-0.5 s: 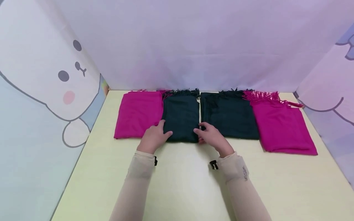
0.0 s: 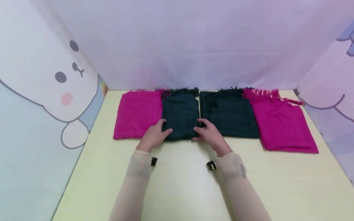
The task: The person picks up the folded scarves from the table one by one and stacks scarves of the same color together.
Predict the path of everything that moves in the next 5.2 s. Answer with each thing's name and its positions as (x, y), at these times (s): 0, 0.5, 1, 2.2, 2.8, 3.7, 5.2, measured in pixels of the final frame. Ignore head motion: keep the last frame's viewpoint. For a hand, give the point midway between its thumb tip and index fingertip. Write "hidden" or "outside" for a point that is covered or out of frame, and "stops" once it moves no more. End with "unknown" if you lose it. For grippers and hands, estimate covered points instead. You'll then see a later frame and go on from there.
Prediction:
dark green folded scarf: (181, 116) (181, 116) (182, 118) (192, 124) stops
left hand: (168, 125) (168, 123) (167, 126) (187, 128) (213, 126) (208, 132) (212, 129)
right hand: (196, 124) (194, 127) (196, 130) (223, 117) (256, 119) (255, 124) (256, 124)

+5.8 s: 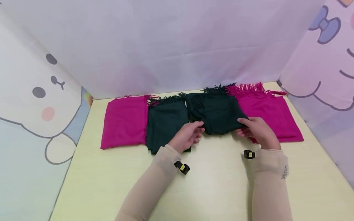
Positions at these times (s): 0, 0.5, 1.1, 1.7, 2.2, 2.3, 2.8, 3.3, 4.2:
dark green folded scarf: (215, 113) (216, 114) (214, 111) (213, 110) (215, 108) (215, 108) (217, 103) (213, 103) (200, 100)
left hand: (205, 125) (202, 128) (201, 125) (198, 119) (195, 116) (194, 114) (194, 104) (186, 100) (165, 101)
right hand: (241, 122) (242, 125) (241, 119) (239, 112) (240, 108) (240, 106) (246, 95) (250, 94) (238, 95)

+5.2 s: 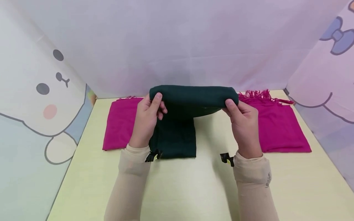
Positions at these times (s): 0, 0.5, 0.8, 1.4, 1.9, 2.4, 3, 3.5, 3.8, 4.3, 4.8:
dark green folded scarf: (193, 101) (187, 96) (186, 96) (182, 94) (181, 98) (182, 107) (181, 120) (181, 128) (181, 132) (182, 136) (180, 135)
left hand: (161, 98) (158, 90) (158, 92) (154, 93) (153, 97) (153, 106) (149, 126) (152, 144) (156, 148) (156, 145) (147, 132)
right hand: (228, 99) (221, 93) (217, 94) (211, 97) (209, 99) (210, 104) (212, 125) (213, 137) (214, 144) (210, 139) (206, 134)

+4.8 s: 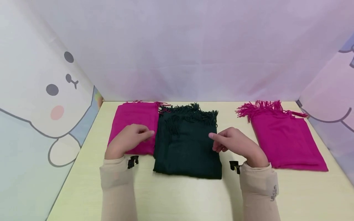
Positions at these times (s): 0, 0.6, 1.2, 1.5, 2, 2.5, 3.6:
magenta folded scarf: (134, 123) (134, 123) (134, 123) (131, 127) (127, 129) (123, 129) (119, 135)
left hand: (151, 138) (125, 126) (115, 131) (109, 137) (113, 138) (114, 136) (107, 145)
right hand: (213, 144) (209, 144) (205, 141) (175, 141) (148, 148) (141, 148) (137, 149)

